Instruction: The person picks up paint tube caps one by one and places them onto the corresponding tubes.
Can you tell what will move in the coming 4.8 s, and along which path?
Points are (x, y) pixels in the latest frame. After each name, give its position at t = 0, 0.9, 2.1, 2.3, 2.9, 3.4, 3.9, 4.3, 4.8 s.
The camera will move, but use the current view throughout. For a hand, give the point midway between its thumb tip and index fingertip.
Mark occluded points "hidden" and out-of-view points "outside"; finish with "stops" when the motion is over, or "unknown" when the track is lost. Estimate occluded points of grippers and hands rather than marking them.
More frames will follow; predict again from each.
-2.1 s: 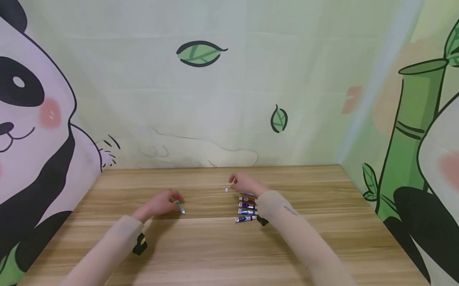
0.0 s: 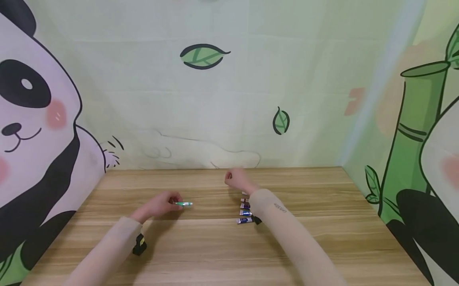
light green paint tube: (184, 204) (181, 166) (204, 164) (212, 165) (226, 168) stops
small white tube cap: hidden (241, 153) (250, 160) (247, 162) (241, 166) stops
left hand: (183, 201) (181, 168) (201, 166) (209, 167) (222, 170) stops
right hand: (225, 178) (238, 153) (246, 159) (243, 162) (238, 166) stops

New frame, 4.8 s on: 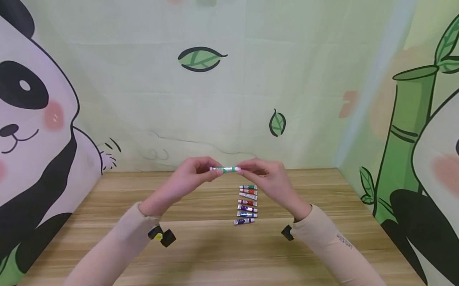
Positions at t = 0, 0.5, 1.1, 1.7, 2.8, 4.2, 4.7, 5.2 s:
light green paint tube: (224, 169) (225, 170) (231, 172) (231, 170) (230, 174) (244, 192) (245, 211) (247, 222)
left hand: (221, 170) (222, 171) (229, 173) (229, 170) (229, 174) (238, 191) (239, 209) (239, 219)
right hand: (235, 169) (236, 171) (241, 170) (240, 172) (241, 177) (251, 190) (250, 205) (251, 212)

